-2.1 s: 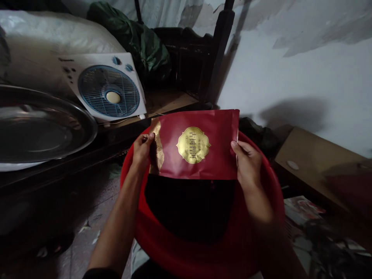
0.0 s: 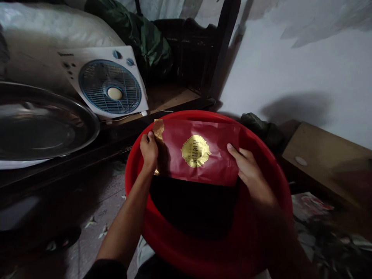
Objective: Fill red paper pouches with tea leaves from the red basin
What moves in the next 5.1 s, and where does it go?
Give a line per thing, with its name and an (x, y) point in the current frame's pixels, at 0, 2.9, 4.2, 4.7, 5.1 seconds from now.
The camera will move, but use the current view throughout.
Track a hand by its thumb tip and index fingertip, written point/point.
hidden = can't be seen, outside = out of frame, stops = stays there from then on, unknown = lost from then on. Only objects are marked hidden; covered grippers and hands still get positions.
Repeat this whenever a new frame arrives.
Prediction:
red paper pouch with gold label: (196, 152) (180, 149) (179, 145) (173, 142) (184, 147)
left hand: (152, 132)/(154, 140) (173, 135)/(177, 134) (177, 136)/(176, 130) (169, 131)/(170, 127) (186, 133)/(185, 131)

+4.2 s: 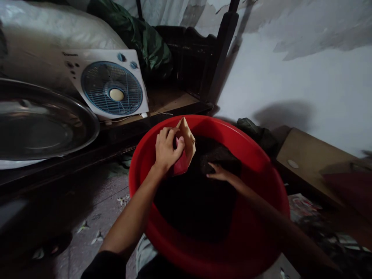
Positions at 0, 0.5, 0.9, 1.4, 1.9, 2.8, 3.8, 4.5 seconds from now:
red paper pouch with gold label: (183, 147) (178, 144) (188, 149) (192, 148) (185, 149) (190, 155) (182, 146) (187, 163)
handful of dark tea leaves: hidden hidden hidden hidden hidden (204, 131) hidden (196, 137)
left hand: (181, 138)/(180, 132) (174, 133)/(174, 129) (190, 135)/(189, 133) (188, 141)/(192, 140) (178, 141)/(177, 143) (187, 146)/(186, 146) (172, 137)/(173, 139) (185, 147)/(185, 147)
right hand: (205, 172)/(206, 163) (213, 241)/(206, 229) unknown

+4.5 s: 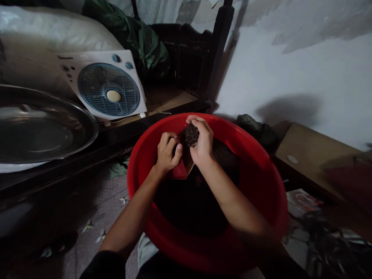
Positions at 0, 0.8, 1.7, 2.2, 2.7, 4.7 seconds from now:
red paper pouch with gold label: (183, 161) (177, 146) (184, 159) (182, 149) stops
handful of dark tea leaves: (191, 136) hidden (198, 133) hidden hidden hidden
left hand: (180, 145)/(180, 146) (168, 138)/(169, 139) (180, 145)/(181, 146) (173, 139)/(173, 141) stops
right hand: (193, 120)/(191, 118) (183, 203)/(186, 182) (202, 119)/(204, 118) (207, 133)/(204, 135) (191, 219)/(188, 202) unknown

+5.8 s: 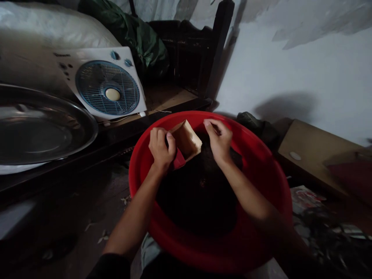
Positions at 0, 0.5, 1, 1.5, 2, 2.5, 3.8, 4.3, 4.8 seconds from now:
red paper pouch with gold label: (184, 145) (183, 144) (186, 148) (186, 147) (176, 141) (177, 141) (184, 154) (199, 153) (175, 141)
handful of dark tea leaves: (201, 141) (204, 154) (207, 164) hidden hidden hidden (191, 130) hidden hidden
left hand: (168, 134)/(170, 138) (168, 134)/(169, 137) (173, 138)/(175, 141) (174, 136)/(174, 139) (160, 133)/(162, 136) (161, 133)/(162, 136) (174, 138)/(177, 139) (189, 142)/(188, 144) (156, 131)/(157, 134)
right hand: (204, 125)/(201, 123) (179, 197)/(182, 178) (200, 156)/(200, 157) (205, 114)/(198, 114) (226, 190)/(223, 172) unknown

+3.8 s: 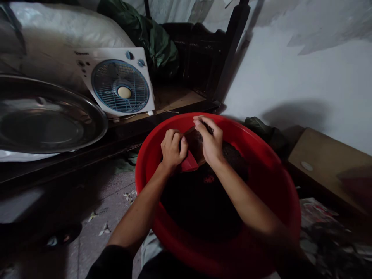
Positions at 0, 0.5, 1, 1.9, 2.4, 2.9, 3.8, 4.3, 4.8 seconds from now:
red paper pouch with gold label: (191, 155) (206, 155) (183, 141) (187, 146) (184, 142) (184, 142) (188, 153) (186, 143) (186, 143)
handful of dark tea leaves: (201, 132) hidden hidden (209, 131) hidden hidden (196, 138) (200, 138) (203, 138)
left hand: (183, 138)/(185, 140) (197, 143)/(195, 146) (165, 130)/(166, 133) (175, 136)/(175, 139) (166, 132)/(168, 135) (165, 131)/(167, 134) (178, 137)/(179, 141) (167, 132)/(169, 135) (168, 132)/(170, 135)
right hand: (198, 121)/(195, 118) (219, 140)/(216, 144) unknown

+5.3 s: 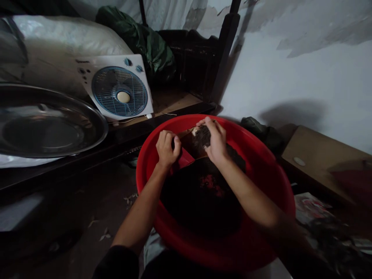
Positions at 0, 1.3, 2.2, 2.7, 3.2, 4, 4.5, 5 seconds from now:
red paper pouch with gold label: (186, 151) (189, 146) (193, 151) (191, 147) (189, 145) (188, 149) (184, 143) (166, 138)
handful of dark tea leaves: (202, 137) hidden (214, 136) hidden hidden (207, 138) (199, 166) (193, 190)
left hand: (176, 137)/(177, 140) (172, 134)/(173, 136) (181, 139)/(182, 141) (175, 135)/(175, 137) (173, 133)/(173, 136) (177, 137)/(179, 140) (164, 131)/(167, 134) (138, 128)/(144, 133)
right hand: (207, 117)/(202, 124) (180, 199)/(178, 189) (212, 126)/(217, 123) (225, 125)/(218, 138) (200, 220)/(196, 200) (216, 119)/(211, 129) (215, 132)/(218, 144) (192, 231)/(186, 204)

